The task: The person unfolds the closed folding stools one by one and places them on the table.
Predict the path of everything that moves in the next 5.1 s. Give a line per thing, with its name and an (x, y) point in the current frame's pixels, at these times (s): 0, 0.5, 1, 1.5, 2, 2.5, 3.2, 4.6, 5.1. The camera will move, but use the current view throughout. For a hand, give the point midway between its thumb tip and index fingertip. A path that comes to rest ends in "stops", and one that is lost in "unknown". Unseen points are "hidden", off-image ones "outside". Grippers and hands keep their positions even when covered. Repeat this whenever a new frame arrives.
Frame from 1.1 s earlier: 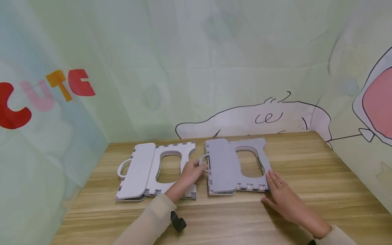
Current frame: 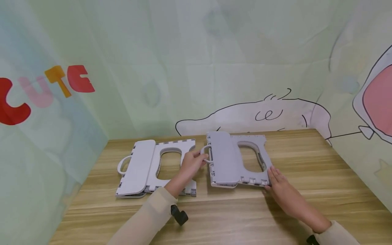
gray plastic folding stool: (236, 160) (238, 157) (240, 155) (243, 152) (247, 149) (252, 146) (260, 144) (275, 141) (279, 139)
left hand: (198, 151) (200, 147) (201, 142) (205, 137) (209, 131) (216, 125) (230, 118) (256, 106) (265, 102)
right hand: (259, 177) (261, 176) (262, 175) (264, 173) (266, 170) (267, 169) (272, 168) (279, 169) (281, 171)

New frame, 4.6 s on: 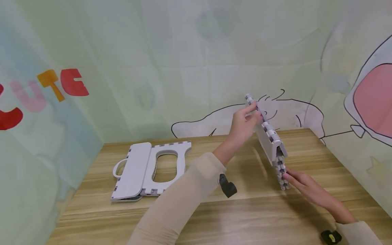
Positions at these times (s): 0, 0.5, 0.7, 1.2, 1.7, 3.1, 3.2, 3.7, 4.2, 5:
gray plastic folding stool: (269, 141) (273, 140) (275, 139) (280, 139) (284, 139) (288, 138) stops
left hand: (250, 107) (259, 103) (261, 101) (269, 100) (276, 99) (282, 101) (282, 101) (283, 102) (285, 105) (267, 121)
right hand: (274, 169) (276, 170) (277, 170) (279, 170) (280, 170) (284, 164) stops

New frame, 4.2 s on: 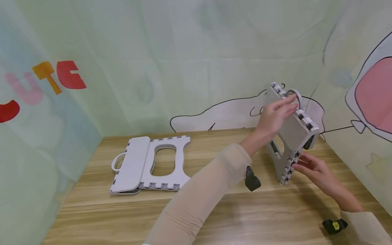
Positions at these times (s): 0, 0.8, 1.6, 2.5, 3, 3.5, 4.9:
gray plastic folding stool: (289, 133) (288, 134) (287, 134) (287, 133) (287, 133) (286, 133) (280, 134)
left hand: (286, 100) (267, 116) (275, 157) (278, 160) (277, 160) (275, 160) (265, 161)

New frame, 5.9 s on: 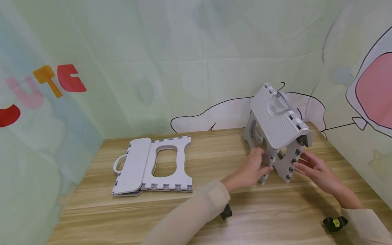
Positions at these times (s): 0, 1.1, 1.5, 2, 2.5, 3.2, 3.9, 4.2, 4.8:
gray plastic folding stool: (277, 133) (274, 133) (274, 133) (273, 134) (272, 134) (271, 134) stops
left hand: (261, 160) (255, 161) (254, 162) (253, 162) (250, 162) (248, 162) stops

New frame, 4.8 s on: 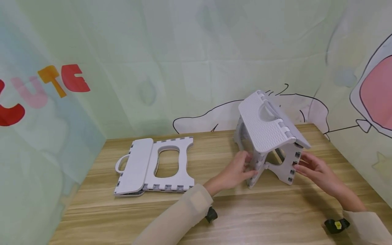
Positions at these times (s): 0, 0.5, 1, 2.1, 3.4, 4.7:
left hand: (247, 165) (248, 159) (236, 137) (254, 113) unknown
right hand: (284, 159) (284, 159) (301, 150) (278, 113) (271, 113) (269, 117)

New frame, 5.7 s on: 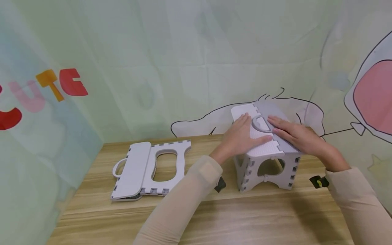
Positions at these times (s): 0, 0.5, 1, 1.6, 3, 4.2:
left hand: (251, 125) (251, 125) (251, 125) (241, 120) (204, 122) (162, 132)
right hand: (262, 124) (261, 125) (261, 126) (251, 128) (208, 158) (177, 184)

